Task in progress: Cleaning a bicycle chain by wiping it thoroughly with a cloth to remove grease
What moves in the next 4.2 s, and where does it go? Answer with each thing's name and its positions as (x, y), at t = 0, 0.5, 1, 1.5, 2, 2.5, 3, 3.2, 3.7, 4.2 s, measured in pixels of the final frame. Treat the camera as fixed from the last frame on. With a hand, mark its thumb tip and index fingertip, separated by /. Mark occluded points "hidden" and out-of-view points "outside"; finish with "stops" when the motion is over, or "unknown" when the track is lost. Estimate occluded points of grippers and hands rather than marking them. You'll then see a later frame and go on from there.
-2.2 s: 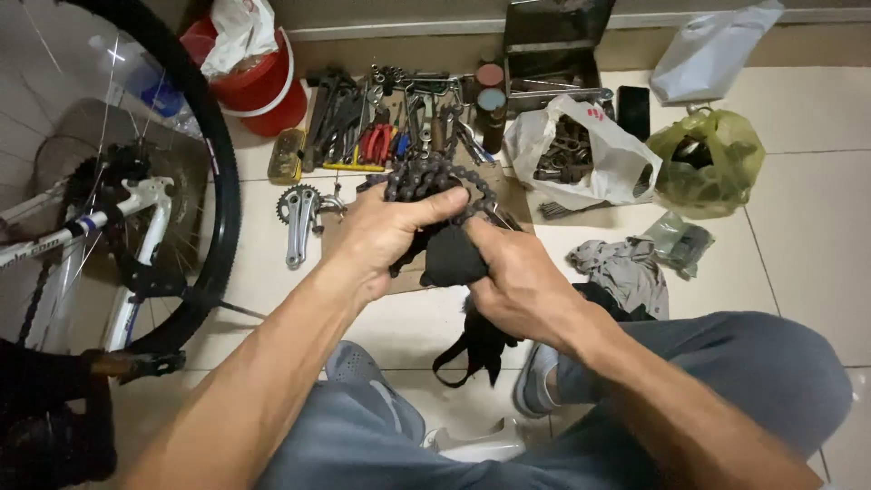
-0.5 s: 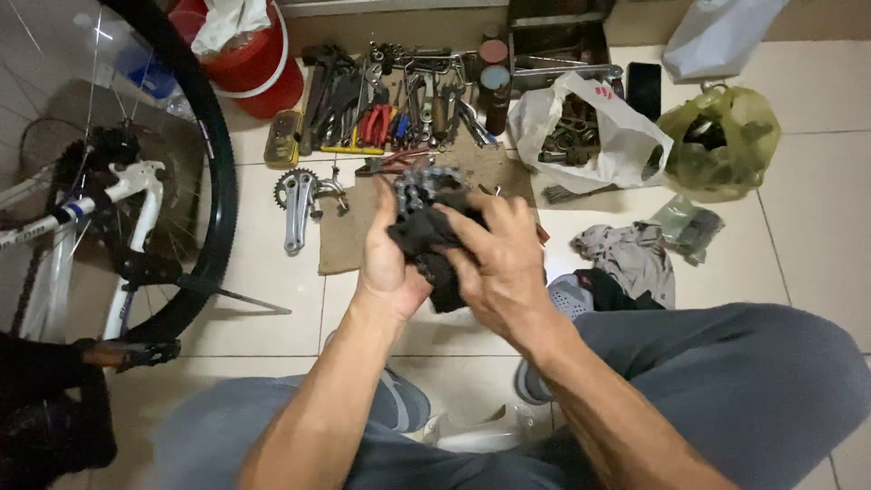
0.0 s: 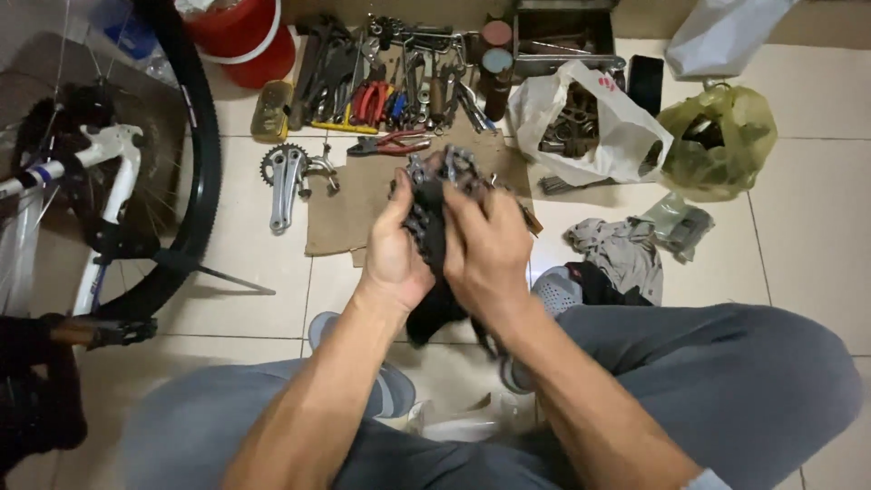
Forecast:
metal bicycle chain: (427, 184) (412, 195) (420, 156) (406, 171) (391, 177) (397, 168) (381, 173) (371, 166) (353, 172) (376, 181)
black cloth: (433, 265) (425, 242) (391, 207) (399, 259) (396, 257) (396, 252) (382, 260) (396, 261) (414, 209) (456, 261)
left hand: (402, 169)/(444, 163) (388, 160)/(432, 157) (352, 137)/(413, 142) (360, 151)/(407, 165) (333, 137)/(392, 138) (350, 153)/(395, 140) (303, 144)/(376, 133) (331, 154)/(392, 134) (293, 132)/(347, 100) (375, 154)/(386, 141)
right hand: (450, 204)/(444, 190) (431, 175)/(433, 156) (406, 198)/(408, 185) (407, 223)/(412, 218) (410, 232)/(412, 228) (404, 207)/(404, 195) (390, 231)/(387, 220) (385, 160)/(382, 145) (437, 143)/(436, 120) (446, 223)/(465, 186)

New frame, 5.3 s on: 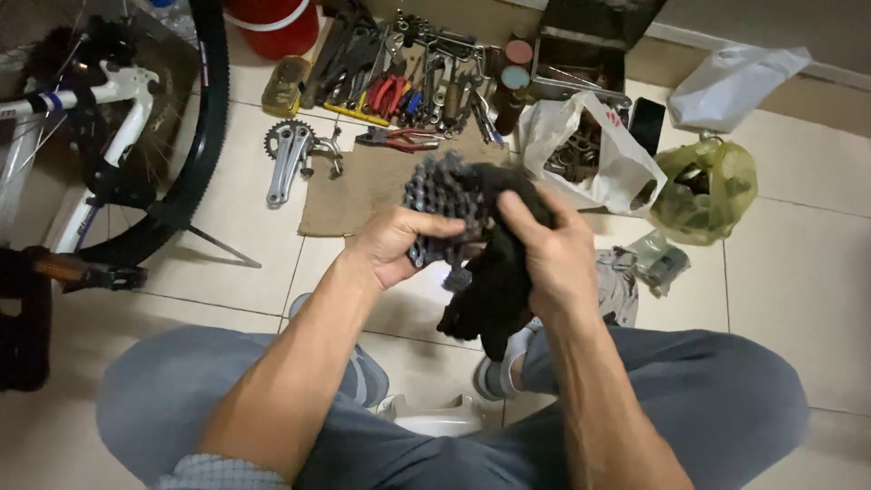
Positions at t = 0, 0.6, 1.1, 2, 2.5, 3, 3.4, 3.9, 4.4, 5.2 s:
metal bicycle chain: (440, 207) (444, 204) (445, 204) (430, 192) (443, 190) (428, 192) (441, 178) (455, 198) (483, 223) (484, 228)
black cloth: (495, 259) (491, 252) (464, 245) (441, 237) (432, 226) (455, 277) (447, 242) (456, 252) (460, 301) (468, 304)
left hand: (458, 226)/(469, 203) (432, 164)/(458, 169) (435, 173)/(460, 179) (411, 154)/(443, 159) (411, 156)/(453, 172) (389, 143)/(435, 141) (390, 149)/(456, 152) (441, 174)/(454, 153) (462, 193)/(443, 196) (470, 232)/(455, 203)
right hand: (489, 191)/(506, 180) (501, 231)/(511, 206) (476, 240)/(476, 230) (447, 244)/(451, 235) (440, 230)/(448, 228) (459, 238)/(467, 227) (408, 253)/(472, 191) (438, 241)/(463, 193) (479, 243)/(488, 203) (467, 250)/(483, 212)

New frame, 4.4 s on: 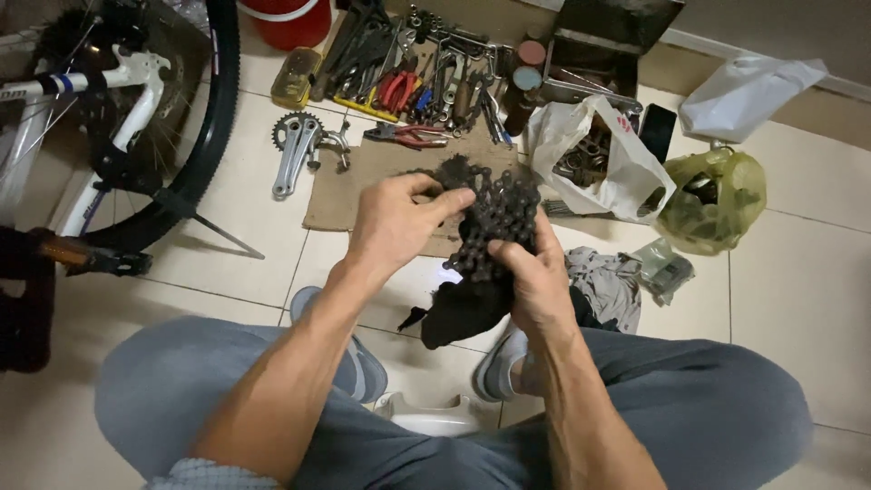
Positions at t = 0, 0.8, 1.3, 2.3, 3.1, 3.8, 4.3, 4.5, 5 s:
metal bicycle chain: (493, 225) (493, 230) (497, 232) (455, 265) (446, 285) (418, 299) (426, 277) (439, 271) (440, 280)
black cloth: (467, 302) (474, 306) (481, 307) (499, 338) (465, 347) (459, 360) (462, 343) (465, 320) (472, 327)
left hand: (473, 193)/(453, 195) (480, 233)/(465, 203) (490, 225)/(475, 222) (451, 161)/(439, 152) (496, 181)/(472, 170) (504, 195)/(473, 137) (392, 255)/(422, 229) (399, 267)/(423, 228) (427, 233)/(438, 241)
right hand: (488, 245)/(499, 204) (475, 251)/(493, 213) (471, 248)/(481, 214) (470, 309)/(464, 273) (452, 290)/(440, 263) (415, 303)/(407, 278) (429, 284)/(424, 252) (449, 257)/(457, 211) (436, 276)/(437, 267)

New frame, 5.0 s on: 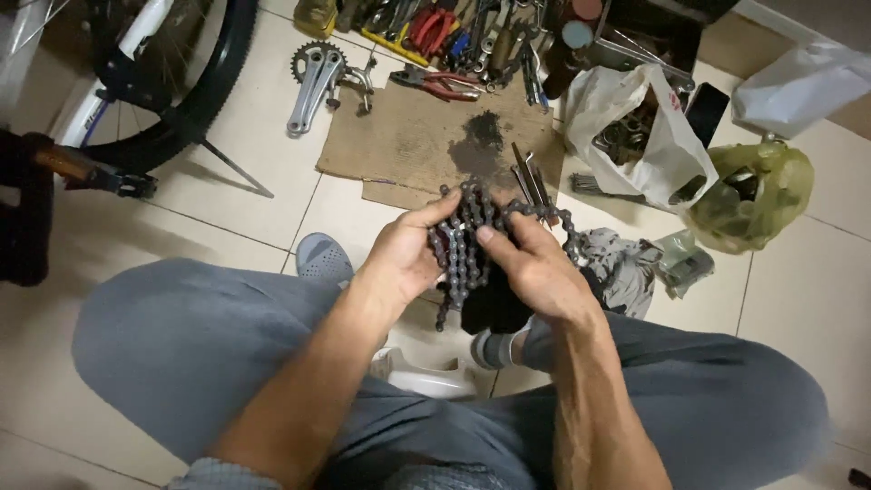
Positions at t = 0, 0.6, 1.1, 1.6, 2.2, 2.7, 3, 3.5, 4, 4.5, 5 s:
metal bicycle chain: (465, 245) (467, 239) (472, 240) (487, 232) (468, 225) (464, 210) (472, 207) (468, 230) (457, 208) (455, 202) (448, 194)
black cloth: (494, 299) (500, 302) (500, 295) (508, 300) (518, 283) (544, 270) (552, 227) (489, 254) (473, 216) (470, 212) (460, 202)
left hand: (457, 193)/(468, 203) (504, 244)/(492, 237) (493, 238)/(478, 227) (532, 242)/(510, 231) (484, 199)/(474, 196) (458, 156)/(485, 164) (444, 146)/(488, 163) (467, 160)/(509, 181) (449, 140)/(492, 165) (451, 121)/(498, 146) (440, 120)/(489, 147)
right hand: (464, 241)/(464, 231) (480, 248)/(505, 265) (472, 258)/(512, 261) (473, 269)/(513, 272) (493, 273)/(509, 230) (566, 230)/(575, 205) (569, 214)/(599, 159) (503, 198)/(506, 171) (484, 181)/(489, 159) (482, 165)/(484, 147) (476, 156)/(472, 139)

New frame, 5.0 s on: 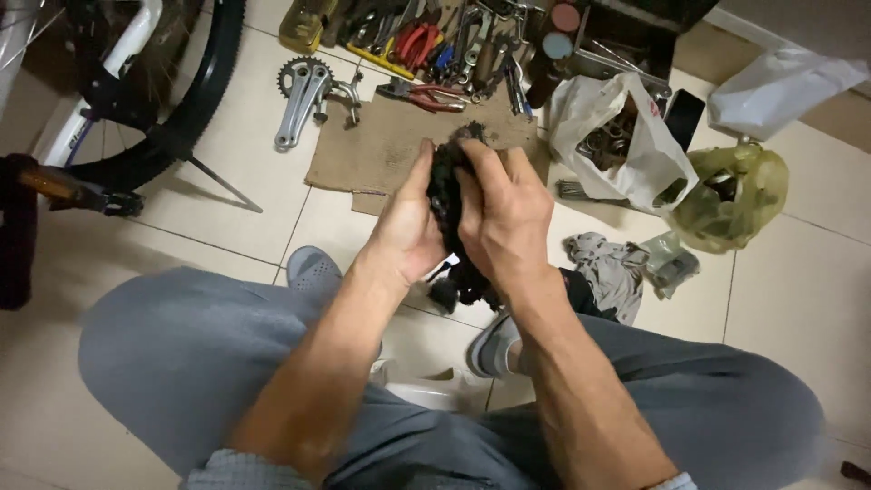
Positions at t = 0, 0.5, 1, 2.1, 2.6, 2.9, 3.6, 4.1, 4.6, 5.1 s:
metal bicycle chain: (440, 204) (434, 197) (439, 188) (453, 188) (455, 202) (445, 203) (448, 207) (444, 204) (458, 204) (440, 176)
black cloth: (452, 211) (451, 192) (478, 271) (496, 232) (496, 240) (494, 234) (470, 210) (469, 218) (493, 213) (468, 202)
left hand: (430, 132)/(477, 157) (421, 122)/(474, 148) (410, 122)/(462, 140) (479, 190)/(473, 183) (458, 178)/(473, 183) (449, 176)/(467, 182) (465, 178)/(479, 182) (478, 179)/(484, 194) (486, 177)/(492, 197) (471, 158)/(476, 177)
right hand: (466, 166)/(461, 150) (462, 154)/(459, 145) (466, 223)/(472, 221) (477, 174)/(498, 173) (456, 205)/(479, 181) (512, 218)/(527, 188) (474, 201)/(487, 183) (483, 189)/(487, 178) (506, 137)/(507, 128) (476, 183)/(479, 173)

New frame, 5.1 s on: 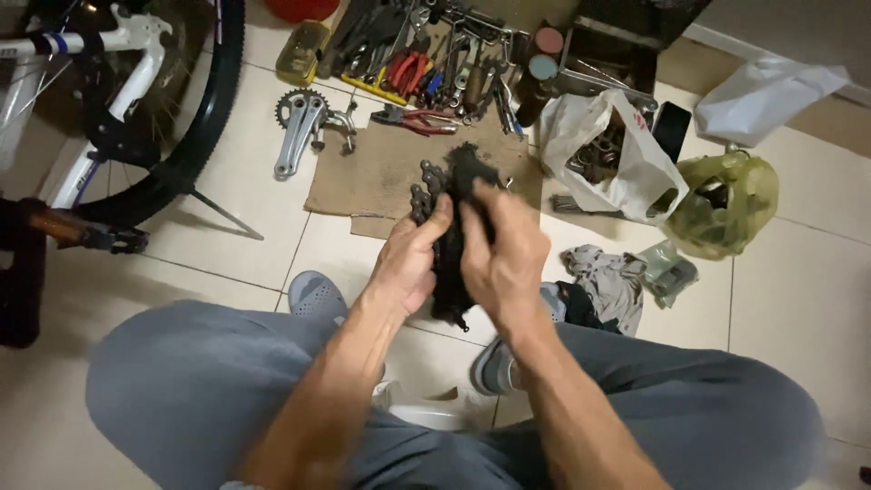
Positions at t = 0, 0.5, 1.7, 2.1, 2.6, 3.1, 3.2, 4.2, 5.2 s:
metal bicycle chain: (430, 201) (428, 220) (455, 250) (454, 251) (439, 228) (430, 216) (439, 197) (430, 232) (455, 285)
black cloth: (459, 225) (483, 275) (491, 298) (511, 293) (529, 281) (556, 233) (468, 250) (451, 238) (441, 212)
left hand: (458, 183)/(466, 200) (424, 198)/(440, 198) (483, 239)/(479, 238) (482, 235)/(484, 233) (448, 202)/(469, 207) (400, 178)/(445, 180) (397, 181)/(474, 193) (418, 175)/(474, 185) (413, 167)/(462, 179)
right hand: (466, 207)/(468, 196) (485, 238)/(511, 208) (477, 245)/(488, 264) (469, 272)/(474, 259) (573, 223)/(562, 227) (593, 246)/(586, 206) (467, 276)/(486, 224) (461, 222)/(467, 180) (451, 210)/(443, 178)

